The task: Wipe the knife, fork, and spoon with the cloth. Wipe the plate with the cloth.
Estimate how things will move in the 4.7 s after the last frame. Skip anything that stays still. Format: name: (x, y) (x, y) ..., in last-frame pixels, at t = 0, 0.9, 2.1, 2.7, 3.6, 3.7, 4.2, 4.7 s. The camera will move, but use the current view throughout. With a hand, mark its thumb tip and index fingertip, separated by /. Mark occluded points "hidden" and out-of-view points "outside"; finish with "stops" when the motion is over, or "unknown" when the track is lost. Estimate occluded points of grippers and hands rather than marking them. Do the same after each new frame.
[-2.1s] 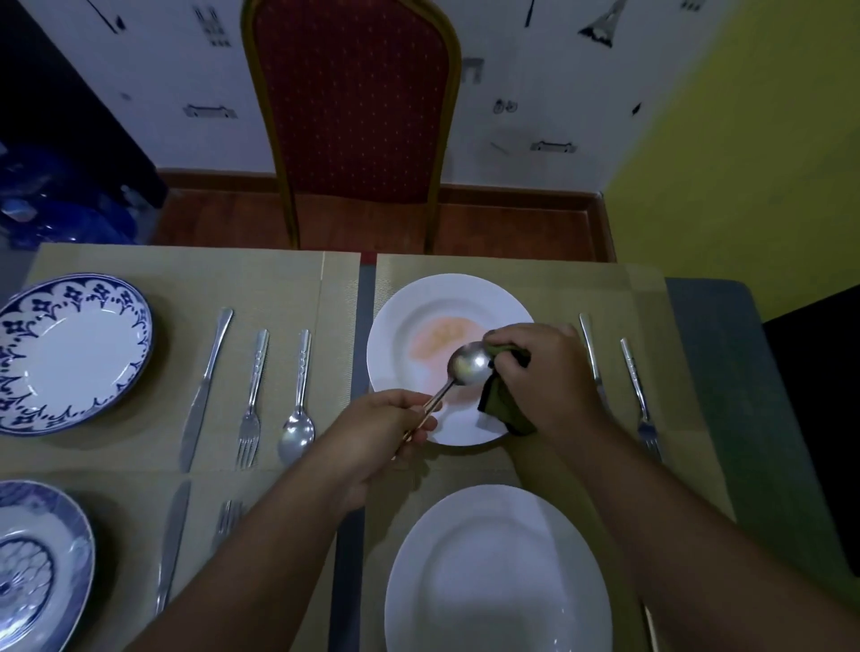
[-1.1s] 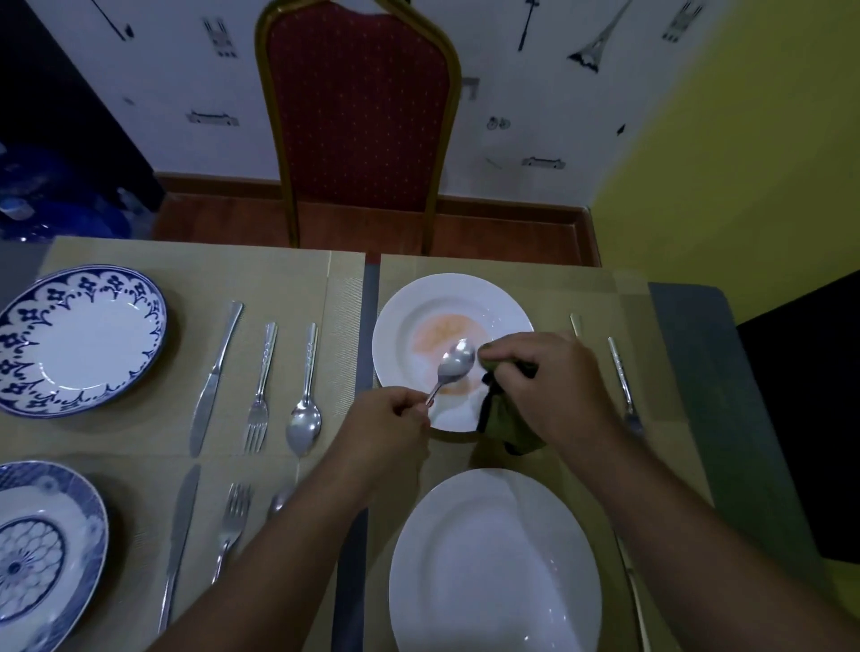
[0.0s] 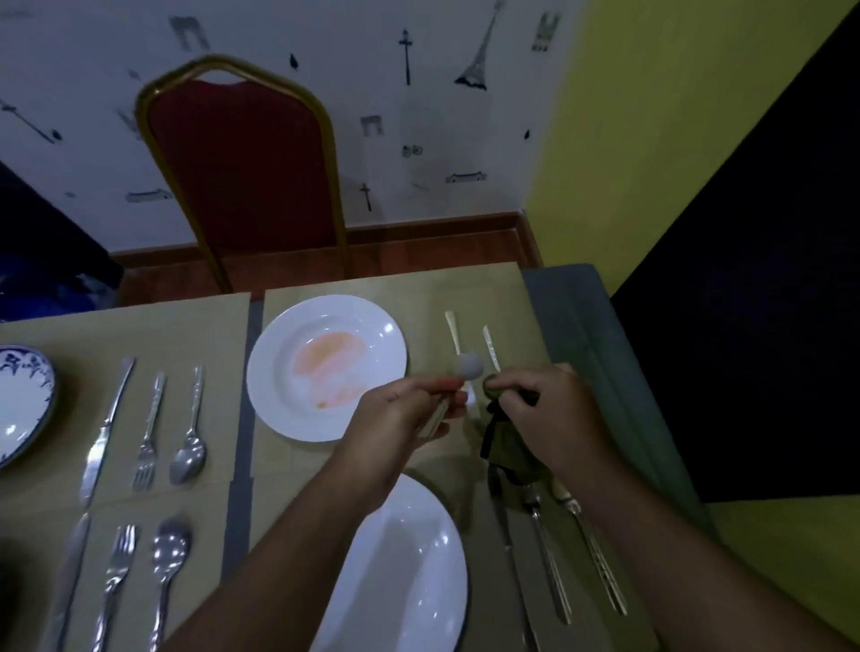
silver spoon: (450, 397) (535, 365) stops
green cloth with black trim: (509, 441) (596, 414) (513, 416) (337, 390) (364, 487) (353, 551) (301, 560) (332, 524)
white deep plate: (327, 367) (327, 367) (327, 367) (327, 370) (370, 478) (396, 499) (384, 542) (343, 536)
left hand: (439, 399)/(461, 390) (535, 347)/(534, 361) (428, 409)/(404, 363) (268, 393)/(278, 392) (261, 521)/(297, 511) (286, 538)/(320, 533) (251, 593)/(284, 577) (212, 595)/(242, 575)
right hand: (507, 395)/(487, 387) (591, 373)/(577, 363) (506, 378)/(488, 375) (317, 348)/(307, 355) (361, 517)/(348, 458) (350, 591)/(329, 524) (289, 591)/(281, 516) (326, 544)/(333, 475)

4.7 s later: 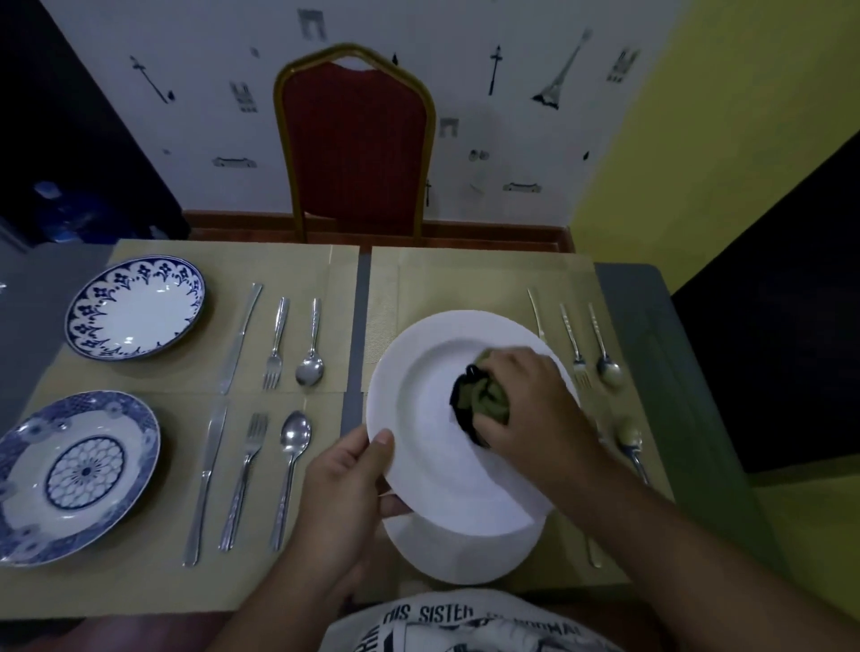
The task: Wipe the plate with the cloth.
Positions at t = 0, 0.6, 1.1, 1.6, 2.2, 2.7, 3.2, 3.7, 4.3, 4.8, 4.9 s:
green cloth with black trim: (478, 402) (460, 473) (458, 495) (480, 478) (455, 453) (450, 414) (450, 424) (482, 407) (483, 336) (470, 340) (473, 344)
white deep plate: (473, 422) (510, 453) (492, 438) (485, 430) (506, 442) (496, 431) (496, 428) (447, 365) (433, 318) stops
left hand: (388, 437)/(407, 429) (418, 450)/(437, 438) (407, 440)/(429, 442) (404, 438)/(425, 439) (413, 441)/(435, 438) (407, 439)/(428, 433) (411, 439)/(434, 439) (381, 387)/(398, 379) (390, 342)/(397, 338) (387, 340)/(399, 337) (394, 337)/(406, 329)
right hand: (477, 413)/(478, 369) (454, 498)/(443, 441) (454, 517)/(440, 455) (478, 502)/(464, 452) (451, 476)/(431, 426) (449, 433)/(441, 388) (445, 439)/(439, 393) (478, 419)/(470, 380) (478, 340)/(479, 313) (469, 345)/(465, 319) (476, 351)/(471, 321)

